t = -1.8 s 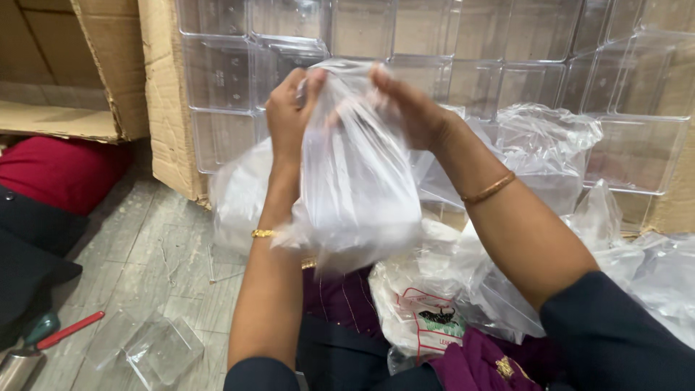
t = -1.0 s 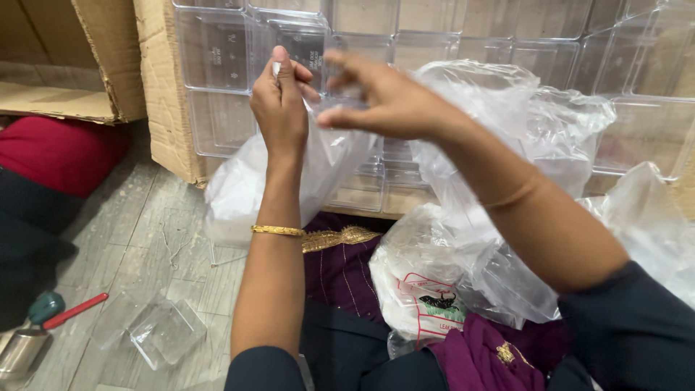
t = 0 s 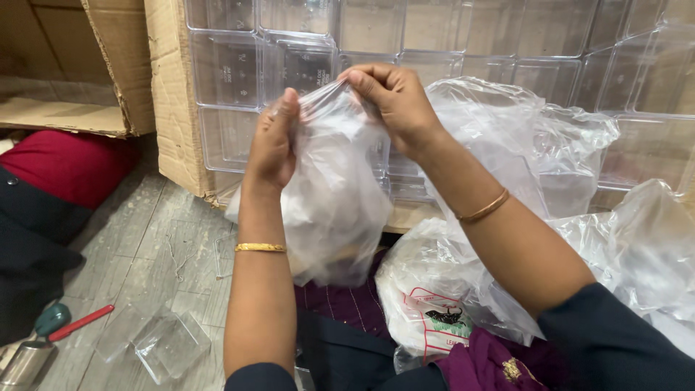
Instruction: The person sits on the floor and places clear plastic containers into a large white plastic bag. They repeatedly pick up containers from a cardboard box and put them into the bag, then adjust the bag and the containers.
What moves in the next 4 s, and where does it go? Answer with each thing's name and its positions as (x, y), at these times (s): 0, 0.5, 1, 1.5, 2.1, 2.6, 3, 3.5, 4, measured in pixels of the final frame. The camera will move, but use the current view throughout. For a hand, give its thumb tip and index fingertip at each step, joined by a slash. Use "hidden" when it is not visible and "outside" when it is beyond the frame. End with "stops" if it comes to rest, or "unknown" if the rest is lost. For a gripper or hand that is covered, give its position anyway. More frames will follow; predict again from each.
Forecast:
bunch of thin plastic bags: (309, 195) (272, 166) (280, 171) (286, 211) (283, 190) (307, 176) (298, 184) (312, 203) (295, 212)
thin clear plastic bag: (342, 179) (318, 114) (322, 104) (334, 135) (386, 150) (450, 106) (400, 106) stops
clear square plastic container: (299, 65) (299, 65) (299, 65) (317, 130) (393, 183) (451, 122) (418, 129) stops
thin clear plastic bag: hidden hidden hidden hidden hidden hidden (333, 139) (321, 177) (321, 189)
left hand: (284, 92)/(300, 117) (268, 53)/(260, 41) (273, 30)/(274, 41) (279, 112)/(279, 114) (309, 71)/(315, 83) (275, 69)/(316, 81) (304, 83)/(307, 74) (260, 132)/(278, 148) (278, 122)/(278, 108)
right hand: (351, 78)/(342, 92) (345, 40)/(335, 33) (373, 43)/(363, 42) (341, 93)/(336, 110) (365, 82)/(358, 104) (378, 39)/outside (340, 86)/(340, 89) (337, 130)/(366, 147) (349, 122)/(343, 112)

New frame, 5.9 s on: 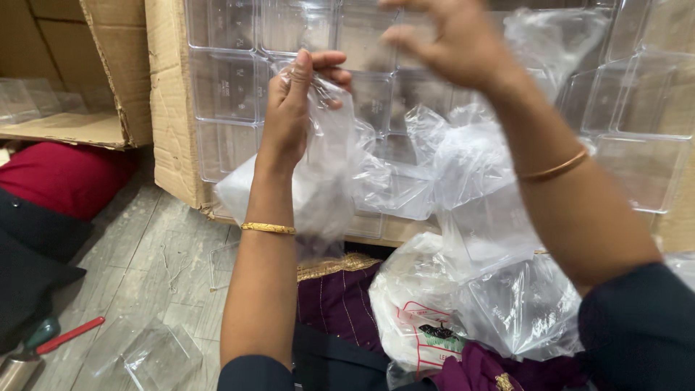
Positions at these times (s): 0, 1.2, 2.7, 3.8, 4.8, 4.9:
bunch of thin plastic bags: (288, 174) (288, 183) (298, 172) (283, 185) (304, 164) (290, 173)
thin clear plastic bag: hidden (341, 134) (343, 92) (363, 103) (502, 60) (497, 59)
clear square plastic container: hidden (356, 38) (356, 38) (368, 74) (495, 88) (495, 101)
left hand: (300, 55)/(337, 60) (329, 63)/(339, 64) (295, 19)/(295, 18) (321, 32)/(339, 49) (287, 50)/(289, 62) (286, 73)/(284, 88)

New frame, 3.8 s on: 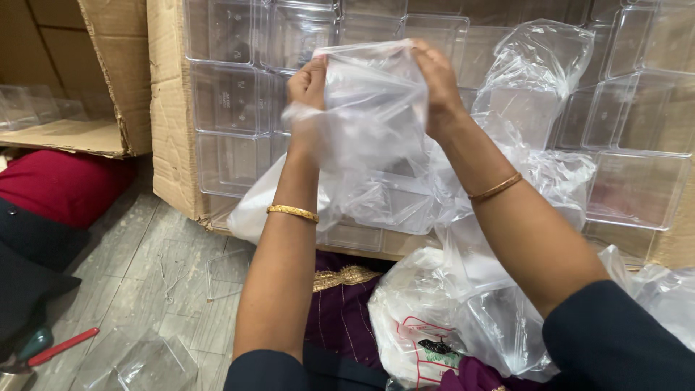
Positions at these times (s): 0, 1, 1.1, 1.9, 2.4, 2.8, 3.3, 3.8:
bunch of thin plastic bags: (282, 195) (304, 174) (289, 183) (225, 211) (221, 210) (228, 209) (244, 216) (241, 217)
thin clear plastic bag: (364, 114) (503, 73) stops
clear square plastic container: (369, 87) (497, 101) (498, 115) stops
clear square plastic container: (302, 35) (302, 35) (302, 35) (302, 35) (302, 35) (301, 36) (269, 107) hidden
left hand: (322, 44)/(340, 60) (288, 61)/(290, 73) (286, 83)/(285, 99) (315, 140)/(306, 130) (310, 134)/(302, 130) (313, 134)/(303, 127) (313, 137)/(298, 123) (308, 136)/(298, 130)
right hand: (408, 44)/(387, 52) (400, 72)/(399, 46) (358, 122)/(354, 105) (355, 210)/(373, 198) (333, 161)/(339, 139) (330, 96)/(326, 59) (322, 123)/(321, 120) (291, 237)/(273, 215)

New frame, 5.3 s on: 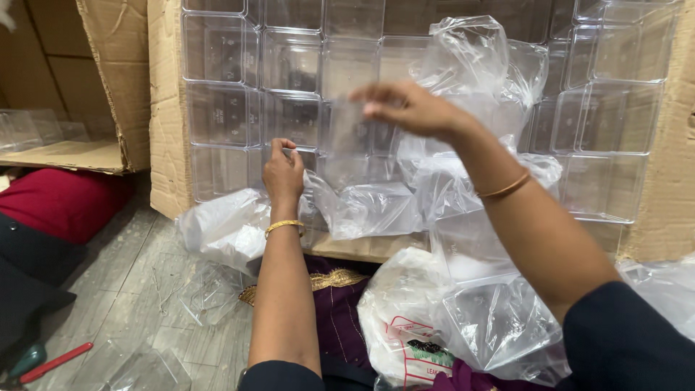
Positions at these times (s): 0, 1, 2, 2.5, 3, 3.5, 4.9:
bunch of thin plastic bags: (230, 226) (276, 184) (313, 193) (322, 216) (331, 210) (328, 212) (319, 229)
clear square plastic container: (353, 141) (350, 124) (350, 124) (350, 124) (350, 124) (342, 126) (421, 174)
thin clear plastic bag: hidden hidden (328, 148) (335, 177) (368, 177) (358, 162) (406, 147)
left hand: (295, 148)/(290, 141) (254, 73)/(280, 71) (306, 97)/(314, 95) (300, 107)/(307, 126) (329, 127)/(318, 136) (301, 102)/(313, 108) (314, 142)/(307, 135)
right hand: (364, 114)/(351, 100) (315, 139)/(318, 133) (342, 105)/(339, 110) (349, 112)/(351, 126) (393, 111)/(384, 109) (369, 88)/(369, 87) (249, 133)/(199, 124)

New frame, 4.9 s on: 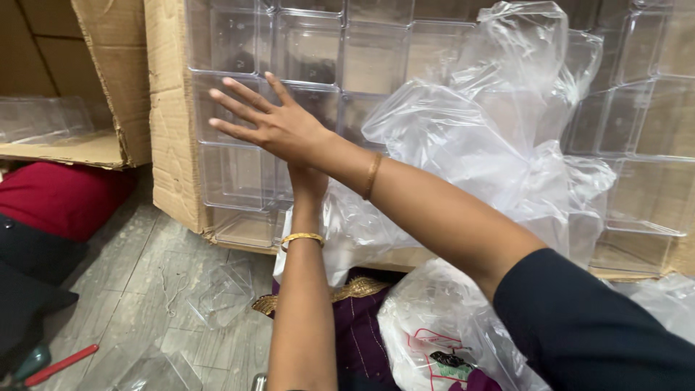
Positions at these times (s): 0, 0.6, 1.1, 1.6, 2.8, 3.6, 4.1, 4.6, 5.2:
bunch of thin plastic bags: (331, 228) (342, 208) (333, 202) (333, 226) (302, 222) (306, 221) (303, 208) (298, 242) (323, 203)
clear square plastic container: (228, 109) (244, 54) (305, 104) (305, 104) (305, 104) (345, 102) (378, 125) (395, 115) (414, 103)
thin clear plastic bag: hidden hidden hidden (354, 176) (383, 148) (340, 123) (378, 114) (394, 98) (417, 73)
clear square plastic container: hidden (236, 113) (236, 113) (236, 113) (236, 113) (236, 113) (232, 111) (329, 118) (304, 106)
left hand: (327, 136)/(318, 128) (303, 127)/(317, 133) (278, 100)/(312, 102) (318, 107)/(322, 96) (331, 77)/(324, 91) (308, 77)/(324, 88) (292, 79)/(268, 72) (357, 146)/(312, 107) (268, 97)/(306, 89)
right hand: (257, 127)/(204, 118) (375, 125)/(344, 109) (358, 127)/(350, 109) (369, 118)/(368, 114) (403, 85)/(398, 71) (371, 46)/(367, 69) (379, 69)/(383, 80) unknown

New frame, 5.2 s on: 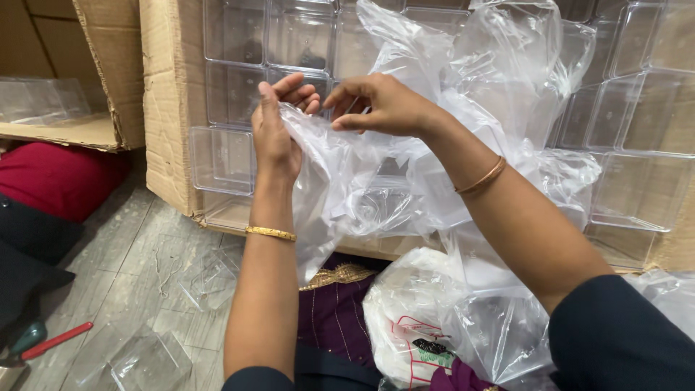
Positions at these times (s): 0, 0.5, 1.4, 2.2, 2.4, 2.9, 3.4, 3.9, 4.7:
bunch of thin plastic bags: (315, 190) (313, 209) (334, 198) (334, 176) (333, 171) (331, 192) (331, 212) (344, 180) (321, 178)
clear square plastic container: (299, 92) (299, 92) (299, 92) (300, 72) (301, 58) (328, 89) (356, 144) (453, 78) (453, 78)
thin clear plastic bag: hidden (324, 155) (343, 162) (320, 135) (319, 118) (295, 71) (351, 128) (467, 44) (467, 44)
clear square plastic container: (223, 161) (223, 161) (223, 161) (223, 161) (223, 161) (223, 161) (223, 161) (223, 161) (368, 48)
left hand: (260, 82)/(300, 76) (296, 103)/(300, 100) (285, 136)/(281, 145) (244, 71)/(265, 57) (244, 55)/(266, 48) (295, 76)/(285, 62) (330, 30)/(324, 64) (350, 75)/(353, 78) (243, 71)/(274, 74)
right hand: (336, 126)/(329, 108) (329, 113)/(327, 114) (351, 91)/(354, 100) (341, 57)/(324, 28) (342, 42)/(328, 24) (344, 56)/(340, 42) (351, 77)/(344, 92) unknown

